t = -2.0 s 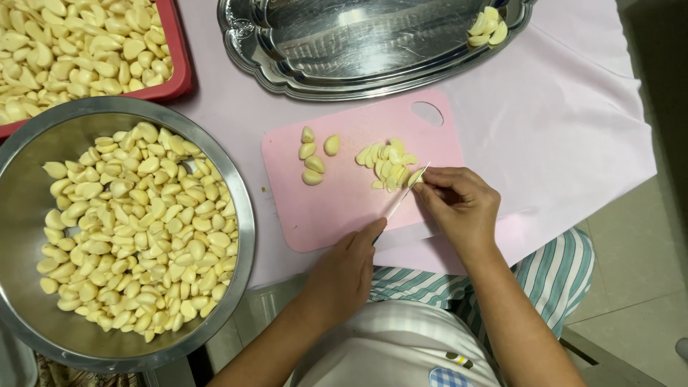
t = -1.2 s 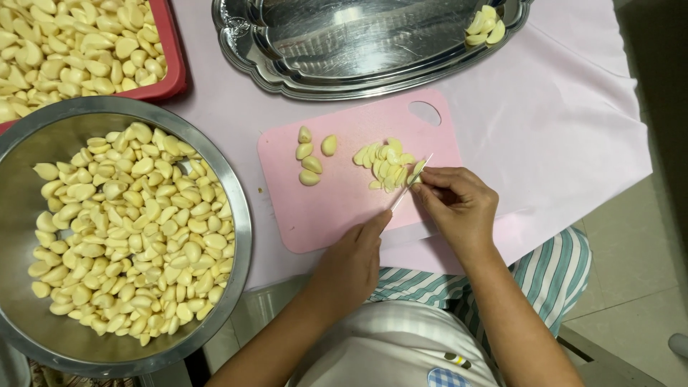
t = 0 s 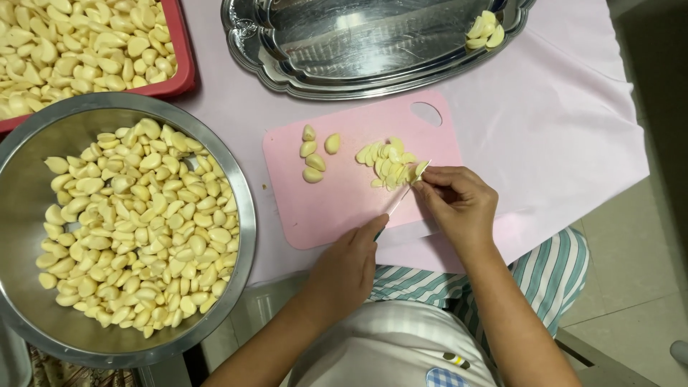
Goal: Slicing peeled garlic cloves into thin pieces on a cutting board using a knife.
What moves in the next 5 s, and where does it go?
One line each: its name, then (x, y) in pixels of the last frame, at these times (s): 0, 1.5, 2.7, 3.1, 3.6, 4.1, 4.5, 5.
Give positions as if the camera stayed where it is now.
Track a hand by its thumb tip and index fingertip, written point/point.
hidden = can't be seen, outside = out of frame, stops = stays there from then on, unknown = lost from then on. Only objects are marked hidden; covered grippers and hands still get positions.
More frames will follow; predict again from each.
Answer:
small paring knife: (397, 202) (399, 194) (396, 204) (399, 200) (400, 197) (406, 189) (392, 203) (394, 197)
left hand: (372, 250)/(383, 218) (379, 240)/(389, 211) (368, 253)/(381, 221) (374, 249)/(385, 218) (377, 244)/(387, 216) (384, 231)/(395, 199) (368, 237)/(380, 210) (374, 237)/(385, 209)

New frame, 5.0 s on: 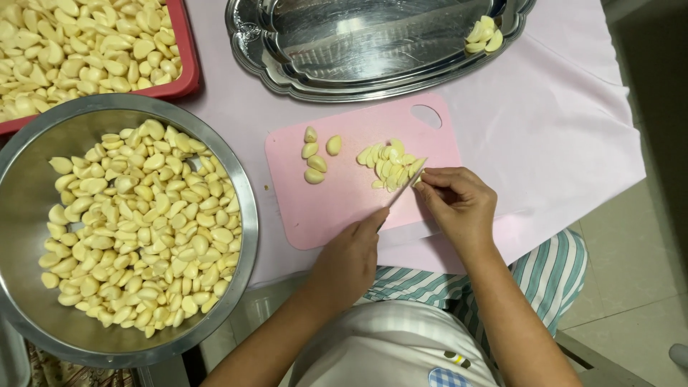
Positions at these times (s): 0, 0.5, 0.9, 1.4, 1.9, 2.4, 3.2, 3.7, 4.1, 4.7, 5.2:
small paring knife: (394, 198) (398, 204) (398, 203) (402, 199) (402, 198) (406, 191) (395, 207) (397, 205) (401, 200) (408, 191) (397, 200)
left hand: (375, 237)/(386, 209) (371, 253)/(384, 219) (373, 250)/(385, 220) (378, 245)/(390, 215) (379, 243)/(391, 215) (386, 234)/(395, 204) (370, 255)/(381, 223) (372, 252)/(383, 222) (379, 246)/(389, 216) (388, 237)/(398, 203) (376, 245)/(387, 214)

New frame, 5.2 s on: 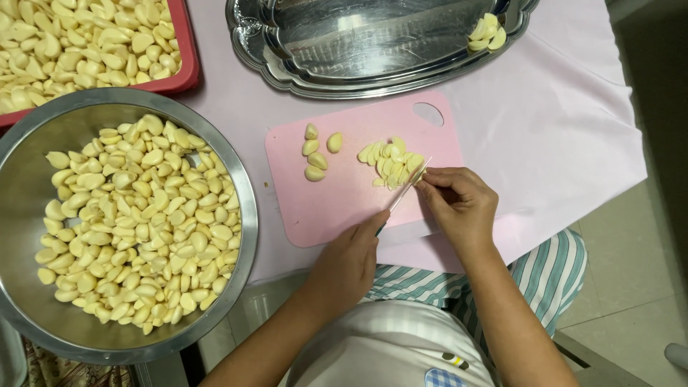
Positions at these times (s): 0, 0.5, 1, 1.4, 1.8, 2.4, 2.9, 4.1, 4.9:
small paring knife: (398, 199) (396, 203) (397, 204) (397, 204) (399, 201) (404, 195) (411, 185) (390, 206) (388, 209)
peeled garlic clove: (419, 176) (420, 176) (421, 177) (419, 177) (420, 177) (421, 176) (422, 176) (468, 45) (468, 45)
left hand: (376, 243)/(387, 213) (370, 247)/(384, 218) (365, 257)/(383, 219) (371, 247)/(385, 219) (374, 245)/(387, 216) (381, 236)/(395, 206) (389, 225)/(399, 197) (362, 232)/(379, 214) (366, 235)/(380, 211)
right hand: (418, 182)/(425, 177) (419, 181)/(426, 177) (418, 184)/(426, 180) (419, 185)/(426, 179) (419, 184)/(426, 180) (421, 181)/(425, 178) (420, 180)/(424, 177) (513, 34)/(520, 23) (376, 120)/(366, 99)

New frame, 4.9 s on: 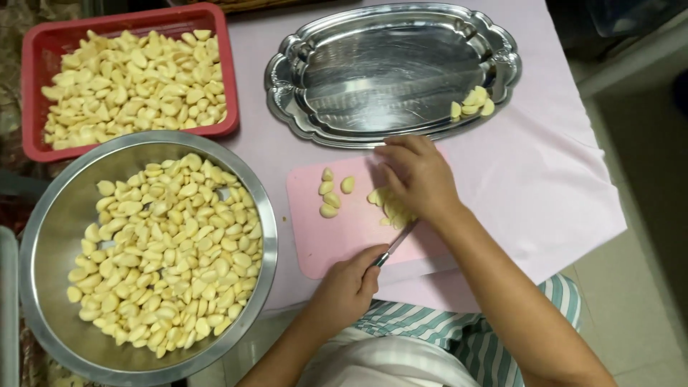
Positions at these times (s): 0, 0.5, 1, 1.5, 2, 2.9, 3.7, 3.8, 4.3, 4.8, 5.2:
small paring knife: (393, 246) (394, 244) (391, 248) (396, 244) (404, 234) (444, 227) (445, 232) (442, 230) (404, 227) (408, 229) (409, 235)
peeled garlic clove: (348, 185) (348, 185) (370, 182) (437, 214) (450, 223) (430, 226) (430, 229) (429, 230) (435, 232) (428, 224) (425, 220)
left hand: (373, 270)/(386, 248) (373, 271)/(386, 247) (373, 269)/(385, 249) (373, 268)/(387, 248) (381, 266)/(392, 241) (412, 252)/(427, 230) (411, 257)/(426, 231) (411, 254)/(426, 230) (387, 246)/(397, 230) (387, 264)/(396, 238) (388, 270)/(399, 243)
right hand: (385, 168)/(377, 150) (438, 134)/(431, 115) (363, 197)/(362, 174) (448, 221)/(442, 202) (451, 238)/(452, 209) (428, 239)/(430, 216) (427, 242)/(430, 219) (428, 244)/(430, 221) (432, 243)/(437, 223) (424, 233)/(434, 217) (423, 228)/(431, 219)

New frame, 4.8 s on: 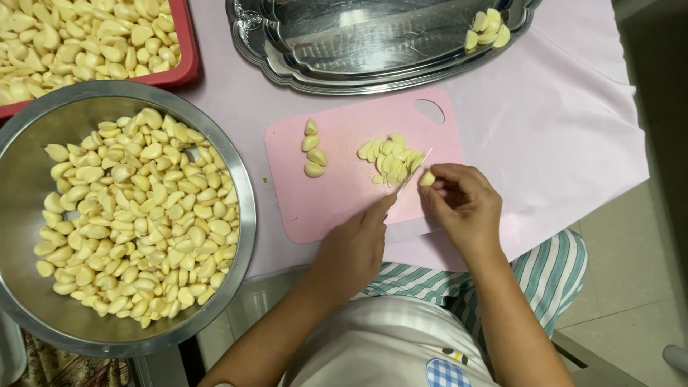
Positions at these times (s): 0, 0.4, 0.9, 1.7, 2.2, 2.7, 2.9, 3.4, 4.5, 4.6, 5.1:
left hand: (380, 225)/(391, 196) (381, 231)/(394, 201) (382, 238)/(395, 206) (384, 235)/(397, 204) (384, 233)/(397, 202) (382, 230)/(393, 204) (381, 232)/(393, 201) (380, 240)/(394, 209) (388, 230)/(399, 202) (382, 231)/(394, 203) (380, 242)/(393, 211)

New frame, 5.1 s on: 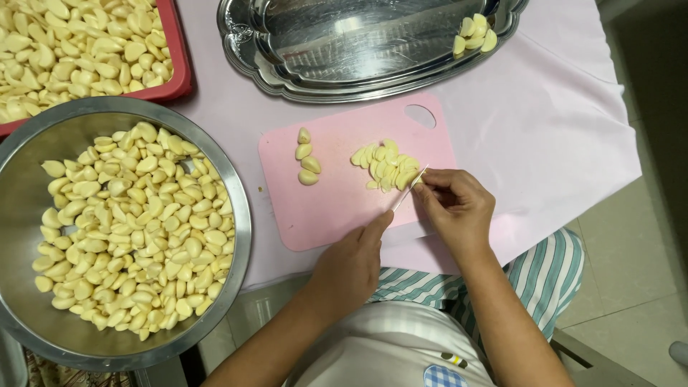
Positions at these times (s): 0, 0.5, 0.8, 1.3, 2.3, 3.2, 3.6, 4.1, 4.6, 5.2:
small paring knife: (399, 201) (403, 195) (405, 192) (406, 191) (400, 200) (398, 200) (399, 201) (402, 199) (408, 189) (406, 191)
left hand: (375, 246)/(387, 215) (382, 238)/(393, 207) (384, 235)/(395, 208) (386, 235)/(397, 202) (375, 244)/(388, 213) (377, 240)/(388, 212) (376, 246)/(387, 216) (378, 244)/(389, 214) (390, 231)/(400, 200) (384, 238)/(396, 202)

